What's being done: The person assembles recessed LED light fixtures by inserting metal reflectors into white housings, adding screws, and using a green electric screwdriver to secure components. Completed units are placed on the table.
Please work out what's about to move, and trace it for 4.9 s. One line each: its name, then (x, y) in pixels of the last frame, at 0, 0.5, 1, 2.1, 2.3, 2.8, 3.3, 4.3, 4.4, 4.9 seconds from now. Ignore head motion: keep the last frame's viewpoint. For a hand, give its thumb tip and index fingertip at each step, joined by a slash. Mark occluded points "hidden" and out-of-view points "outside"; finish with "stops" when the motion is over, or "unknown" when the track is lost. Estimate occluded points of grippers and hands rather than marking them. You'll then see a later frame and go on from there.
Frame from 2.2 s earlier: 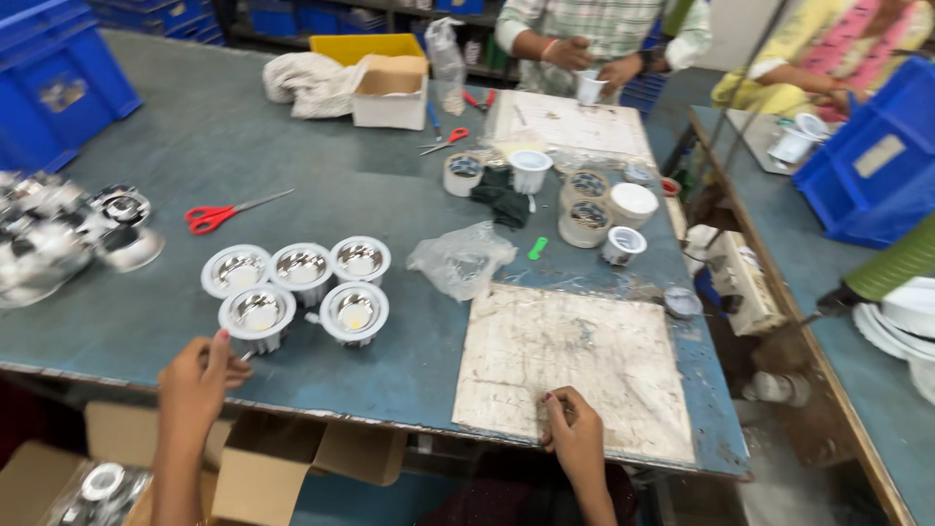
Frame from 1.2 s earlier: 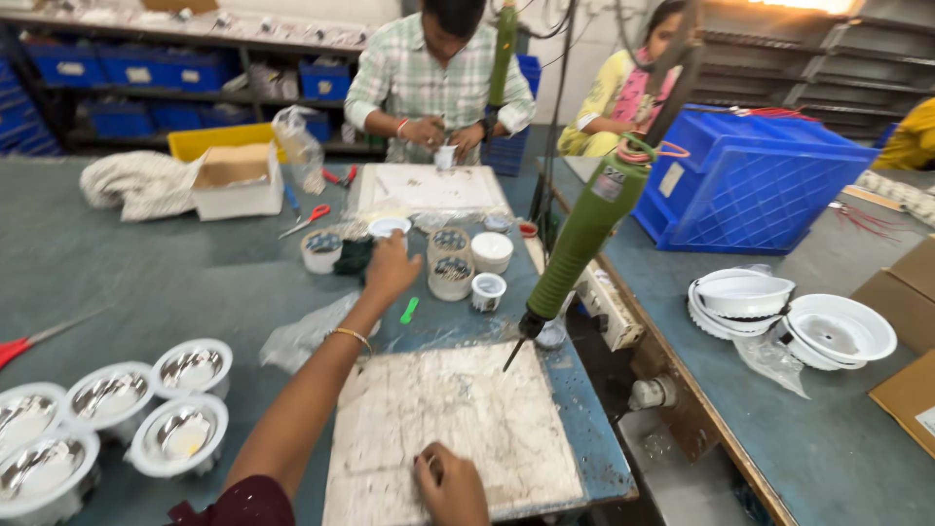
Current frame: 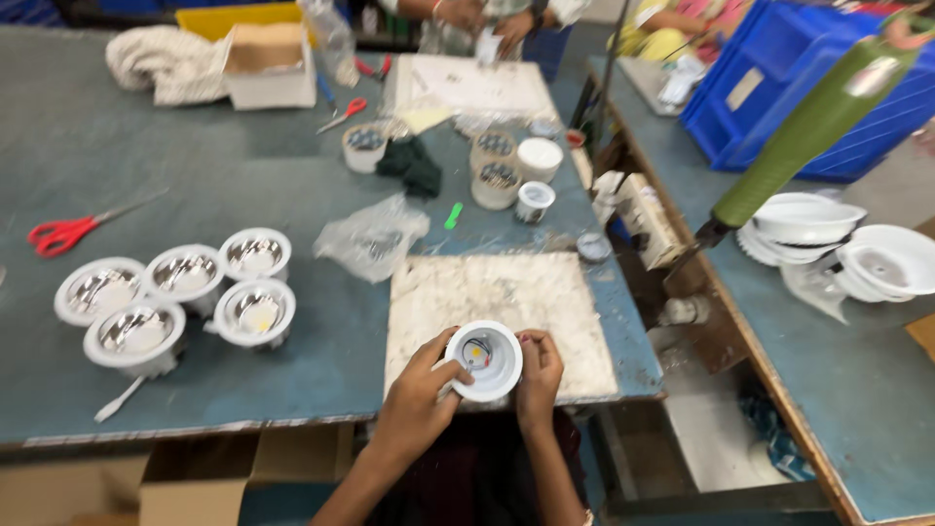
white LED light housing: (484, 361) (475, 386) (463, 386) (462, 378) (463, 381) (468, 376) (472, 367) (491, 365) stops
left hand: (456, 392)/(464, 379) (460, 419)/(444, 364) (451, 384)/(443, 366) (453, 377)/(447, 363) (456, 377)/(449, 364) (460, 380)/(451, 361) (472, 363)/(461, 342) (258, 417)/(232, 396) (266, 414)/(240, 393) (269, 517)/(244, 499)
right hand: (525, 336)/(517, 334) (491, 402)/(496, 356) (483, 391)/(477, 352) (466, 425)/(465, 376) (470, 425)/(465, 376) (479, 421)/(466, 373) (468, 406)/(471, 354) (644, 394)/(676, 349) (682, 415)/(720, 382) (527, 443)/(566, 367)

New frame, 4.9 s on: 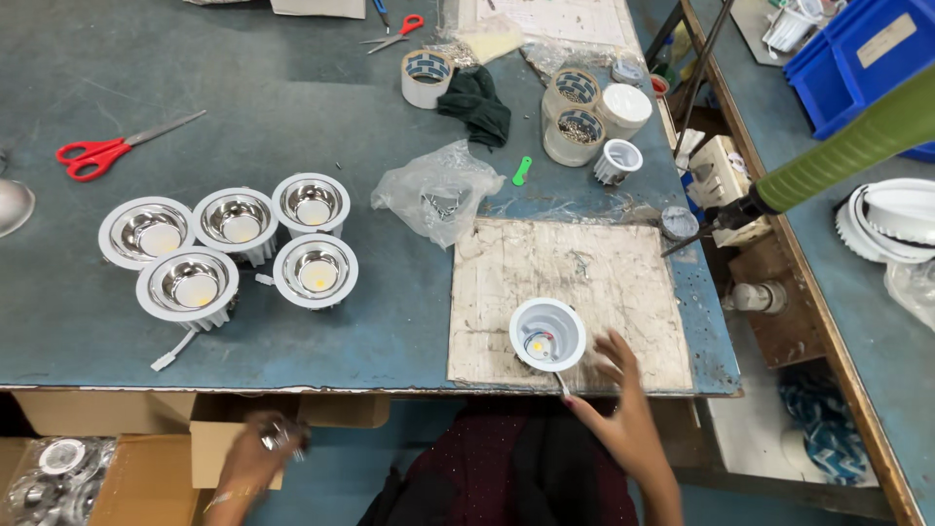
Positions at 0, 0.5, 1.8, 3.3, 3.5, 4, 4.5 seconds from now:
white LED light housing: (546, 336) (537, 344) (536, 354) (544, 371) stops
chrome reflector cup: (279, 437) (501, 376) (534, 355) (543, 369) (543, 369) (541, 370) (536, 373)
left hand: (305, 436)/(280, 416) (481, 407)/(529, 357) (542, 394)/(571, 313) (537, 412)/(539, 324) (538, 412)/(540, 323) (538, 412)/(540, 325) (518, 362)/(538, 327)
right hand: (567, 402)/(615, 332) (525, 384)/(552, 314) (519, 385)/(547, 318) (535, 405)/(553, 334) (541, 406)/(555, 333) (539, 409)/(549, 343) (562, 386)/(564, 338)

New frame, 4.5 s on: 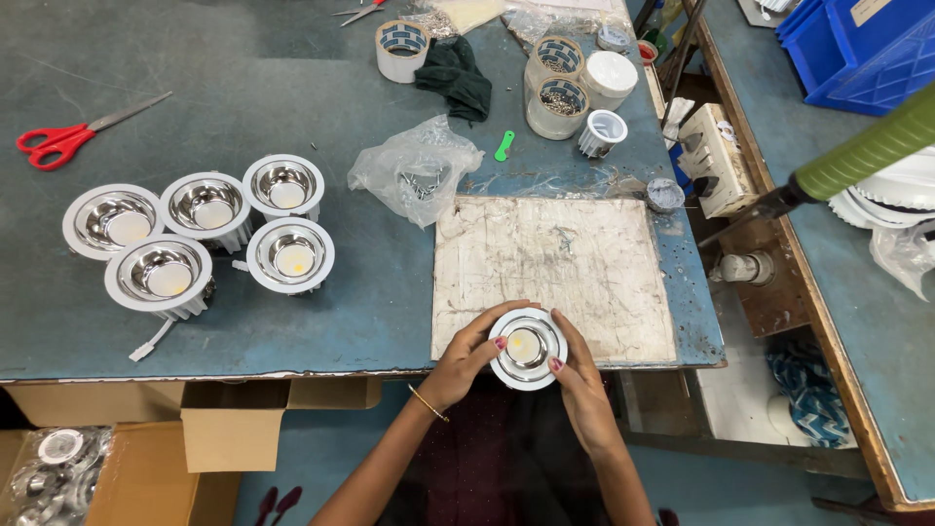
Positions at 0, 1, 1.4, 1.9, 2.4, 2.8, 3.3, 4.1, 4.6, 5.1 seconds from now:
white LED light housing: (526, 348) (538, 345) (541, 363) (497, 348) (523, 328) (526, 335) (531, 343) (535, 344) (530, 338) (521, 331)
chrome reflector cup: (524, 348) (547, 348) (567, 371) (650, 318) (560, 279) stops
left hand: (507, 337)/(527, 302) (529, 375)/(530, 306) (532, 389)/(553, 326) (513, 387)/(488, 303) (521, 367)/(522, 291) (524, 376)/(521, 304) (526, 381)/(524, 312) (533, 387)/(527, 311) (523, 382)/(524, 301) (506, 329)/(519, 301)
right hand: (552, 361)/(554, 313) (563, 344)/(557, 334) (573, 351)/(580, 348) (662, 316)/(671, 312) (602, 314)/(619, 292) (509, 398)/(524, 335) (512, 400)/(525, 341) (519, 398)/(522, 342) (515, 398)/(515, 336) (514, 375)/(514, 337)

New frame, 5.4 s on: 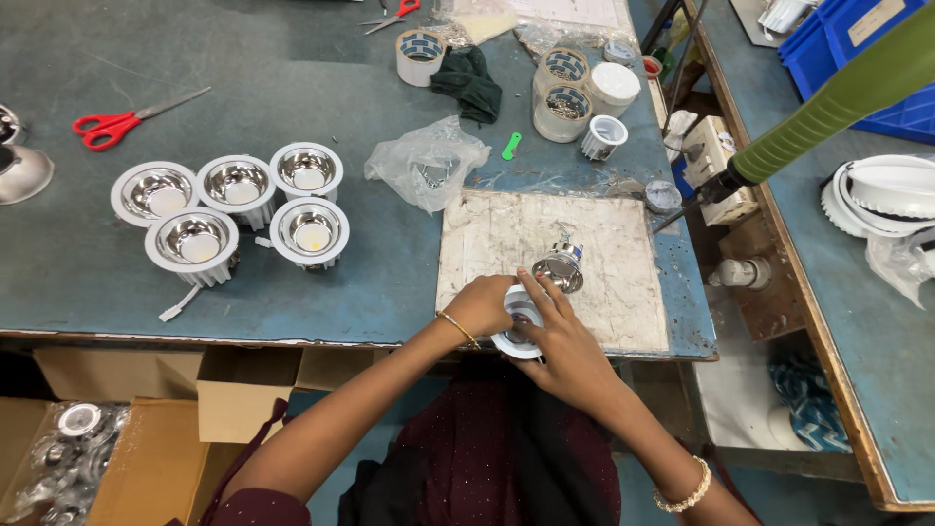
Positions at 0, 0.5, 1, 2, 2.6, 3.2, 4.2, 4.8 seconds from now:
white LED light housing: (522, 323) (524, 321) (524, 320) (531, 319) (537, 334) (536, 350) (537, 324) (531, 312)
left hand: (509, 319)/(518, 293) (521, 322)/(520, 298) (514, 317)/(519, 297) (526, 323)/(520, 301) (525, 333)/(520, 316) (526, 347)/(519, 329) (529, 328)/(523, 305) (531, 317)/(524, 287)
right hand: (514, 359)/(514, 327) (514, 357)/(524, 320) (511, 357)/(524, 321) (523, 361)/(524, 325) (525, 374)/(529, 331) (525, 385)/(530, 347) (526, 370)/(529, 336) (522, 357)/(529, 327)

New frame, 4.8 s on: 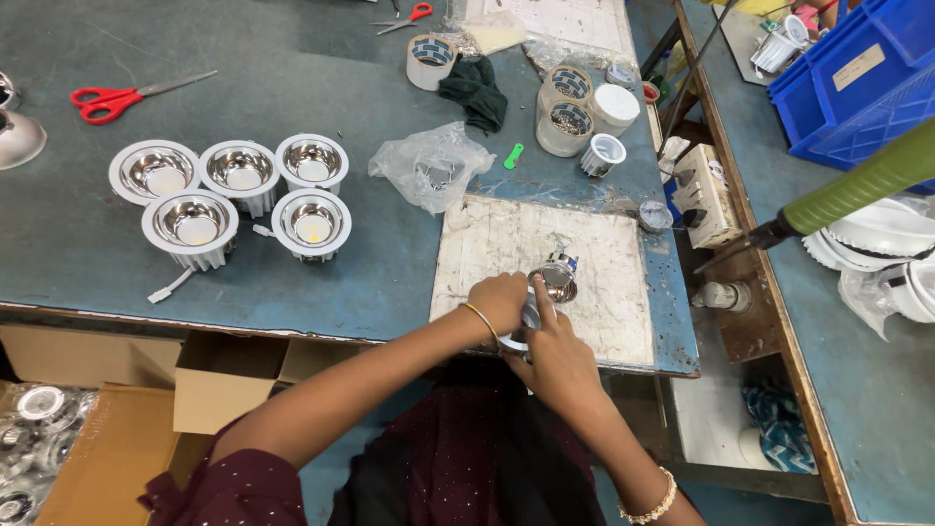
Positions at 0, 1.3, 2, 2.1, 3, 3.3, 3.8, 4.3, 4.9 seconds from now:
white LED light housing: (520, 320) (522, 321) (525, 320) (527, 321) (527, 328) (527, 332) (520, 325) (526, 341) (526, 343)
chrome reflector cup: (555, 278) (555, 278) (555, 278) (555, 278) (555, 278) (555, 278) (555, 278) (555, 278) (575, 258)
left hand: (519, 325)/(514, 295) (517, 326)/(514, 298) (520, 326)/(516, 293) (521, 329)/(515, 297) (521, 338)/(521, 306) (519, 347)/(520, 311) (505, 377)/(515, 295) (520, 379)/(517, 306) (521, 377)/(522, 309)
right hand: (510, 364)/(518, 334) (510, 363)/(513, 329) (514, 361)/(518, 333) (513, 361)/(526, 343) (517, 370)/(524, 332) (516, 376)/(521, 335) (518, 371)/(512, 328) (551, 327)/(549, 299) (557, 284)/(571, 238)

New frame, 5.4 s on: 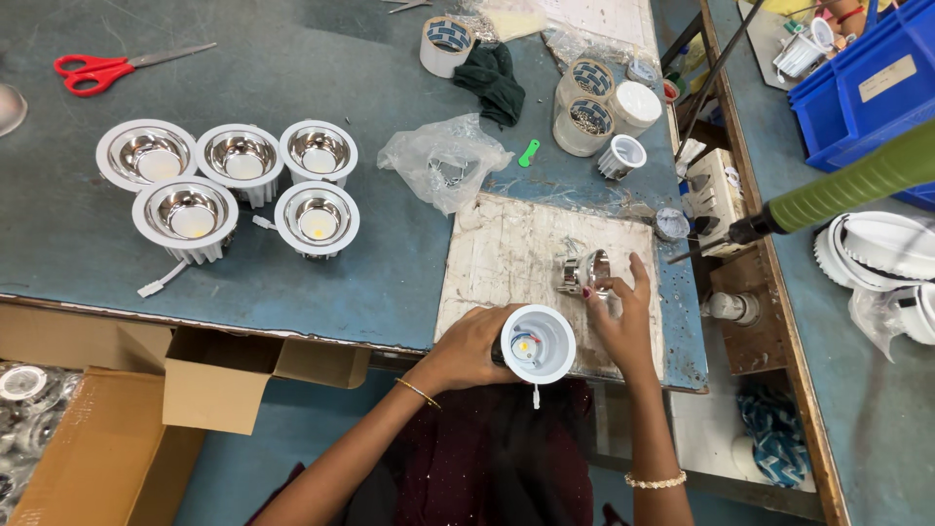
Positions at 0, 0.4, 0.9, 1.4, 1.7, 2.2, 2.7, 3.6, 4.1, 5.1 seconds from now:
white LED light housing: (536, 345) (539, 344) (548, 354) (550, 358) (553, 361) (558, 362) (557, 360) (540, 350) (537, 341) (524, 326)
chrome reflector cup: (584, 273) (626, 272) (601, 346) (584, 359) (581, 363) (569, 353) (576, 350) (575, 350) (573, 337) (564, 322)
left hand: (527, 379)/(530, 307) (528, 379)/(530, 307) (537, 389)/(537, 318) (541, 390)/(543, 319) (544, 394)/(545, 323) (547, 394)/(548, 322) (552, 397)/(548, 320) (531, 388)/(535, 308) (515, 342)/(517, 324) (506, 317)/(505, 287)
right hand: (589, 296)/(596, 288) (624, 292)/(654, 254) (602, 385)/(616, 319) (574, 397)/(584, 317) (573, 405)/(582, 323) (553, 391)/(571, 307) (565, 385)/(579, 307) (566, 390)/(583, 308) (567, 368)/(599, 311) (561, 349)/(587, 305)

